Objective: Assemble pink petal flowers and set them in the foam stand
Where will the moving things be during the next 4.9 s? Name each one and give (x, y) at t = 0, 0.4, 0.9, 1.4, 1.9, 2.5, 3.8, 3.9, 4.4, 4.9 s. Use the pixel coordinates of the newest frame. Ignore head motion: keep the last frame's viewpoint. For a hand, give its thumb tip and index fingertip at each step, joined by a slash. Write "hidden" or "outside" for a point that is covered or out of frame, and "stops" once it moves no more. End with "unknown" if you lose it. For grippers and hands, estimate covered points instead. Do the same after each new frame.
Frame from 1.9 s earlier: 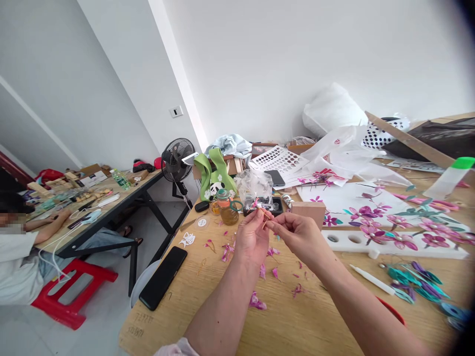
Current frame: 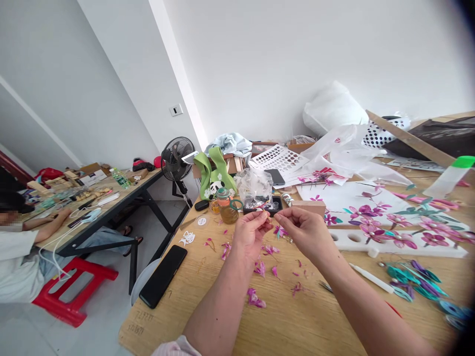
small pink petal flower with thread-wrapped stem: (262, 209) (261, 209) (260, 208) (256, 205) (253, 204) (254, 205) (259, 206) (260, 207) (259, 206) (254, 204)
left hand: (271, 214)/(267, 214) (271, 214)/(268, 215) (267, 212)/(264, 213) (264, 209)/(261, 211) (261, 208)/(259, 210) (263, 209)/(261, 211) (266, 212)/(265, 214) (268, 213)/(267, 215) (265, 212)/(265, 213) (258, 207)/(256, 210)
right hand: (276, 215)/(276, 222) (276, 215)/(276, 222) (275, 216)/(275, 223) (271, 219)/(274, 228) (264, 220)/(271, 230) (263, 221)/(268, 230) (264, 221)/(272, 232) (264, 222)/(270, 231) (259, 224)/(262, 239) (262, 223)/(267, 227)

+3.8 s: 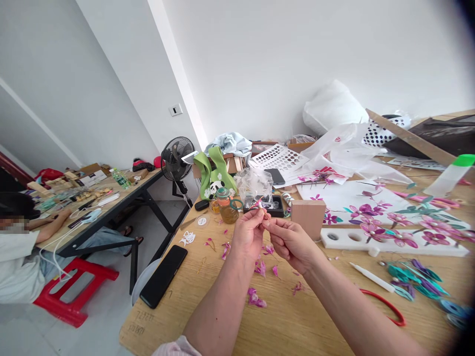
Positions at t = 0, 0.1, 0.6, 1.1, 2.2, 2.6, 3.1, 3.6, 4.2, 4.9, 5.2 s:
left hand: (267, 212)/(265, 214) (268, 212)/(267, 215) (265, 212)/(265, 212) (258, 207)/(256, 209) (262, 210)/(261, 211) (261, 209)/(261, 211) (261, 208)/(260, 209) (263, 208)/(260, 209) (263, 208)/(262, 210) (266, 210)/(264, 211) (267, 213)/(265, 212)
right hand: (264, 221)/(273, 232) (264, 222)/(270, 231) (259, 223)/(262, 238) (262, 223)/(267, 227) (262, 220)/(262, 226) (262, 220)/(263, 226) (263, 221)/(263, 226) (261, 220)/(262, 226) (265, 219)/(266, 226) (269, 217)/(270, 222) (270, 218)/(272, 223)

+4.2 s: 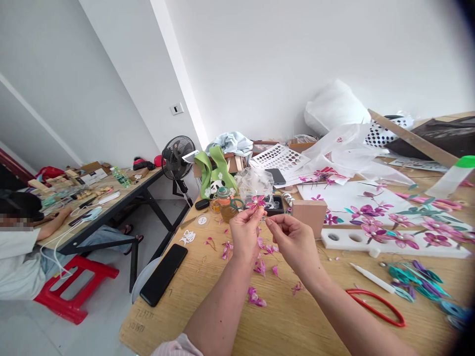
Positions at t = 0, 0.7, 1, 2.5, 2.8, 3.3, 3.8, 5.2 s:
right hand: (266, 219)/(267, 226) (270, 217)/(271, 222) (271, 218)/(273, 223) (272, 214)/(271, 216) (270, 218)/(265, 215) (268, 219)/(263, 217) (269, 218)/(264, 218) (271, 216)/(273, 224)

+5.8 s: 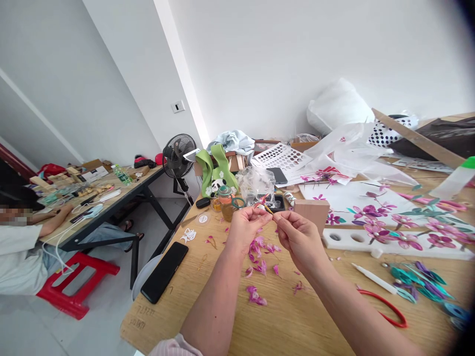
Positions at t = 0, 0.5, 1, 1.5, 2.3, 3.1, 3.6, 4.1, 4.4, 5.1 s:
right hand: (273, 215)/(274, 220) (271, 214)/(273, 224) (274, 222)/(273, 213) (273, 223)/(273, 220) (271, 221)/(277, 227) (276, 222)/(283, 228) (276, 217)/(275, 224) (273, 220)/(279, 227) (269, 221)/(274, 227) (266, 220)/(270, 223)

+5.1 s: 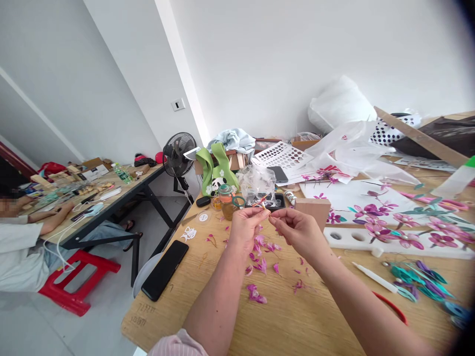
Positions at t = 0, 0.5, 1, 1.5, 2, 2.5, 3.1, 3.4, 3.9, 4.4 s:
right hand: (267, 218)/(271, 221) (269, 218)/(271, 221) (274, 218)/(274, 225) (273, 215)/(278, 224) (275, 213)/(275, 222) (274, 214)/(278, 223) (281, 210)/(288, 221) (276, 214)/(282, 225) (263, 228)/(268, 236) (262, 234)/(263, 240)

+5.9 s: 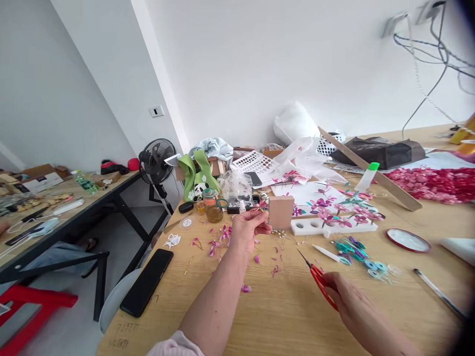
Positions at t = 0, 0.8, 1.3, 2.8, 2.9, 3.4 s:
small pink petal flower with thread-wrapped stem: (263, 207) (268, 211) (269, 210) (273, 212) (272, 212) (264, 209)
red-handled scissors: (318, 278) (295, 259) (296, 258) (298, 256) (298, 257) (339, 312)
left hand: (270, 213)/(267, 215) (277, 217)/(275, 220) (278, 218)/(275, 221) (281, 220)/(277, 223) (280, 219)/(277, 222) (273, 215)/(269, 217)
right hand: (328, 289)/(321, 290) (285, 259)/(301, 273) (286, 259)/(302, 275) (286, 254)/(302, 271) (287, 255)/(302, 272) (330, 307)/(341, 323)

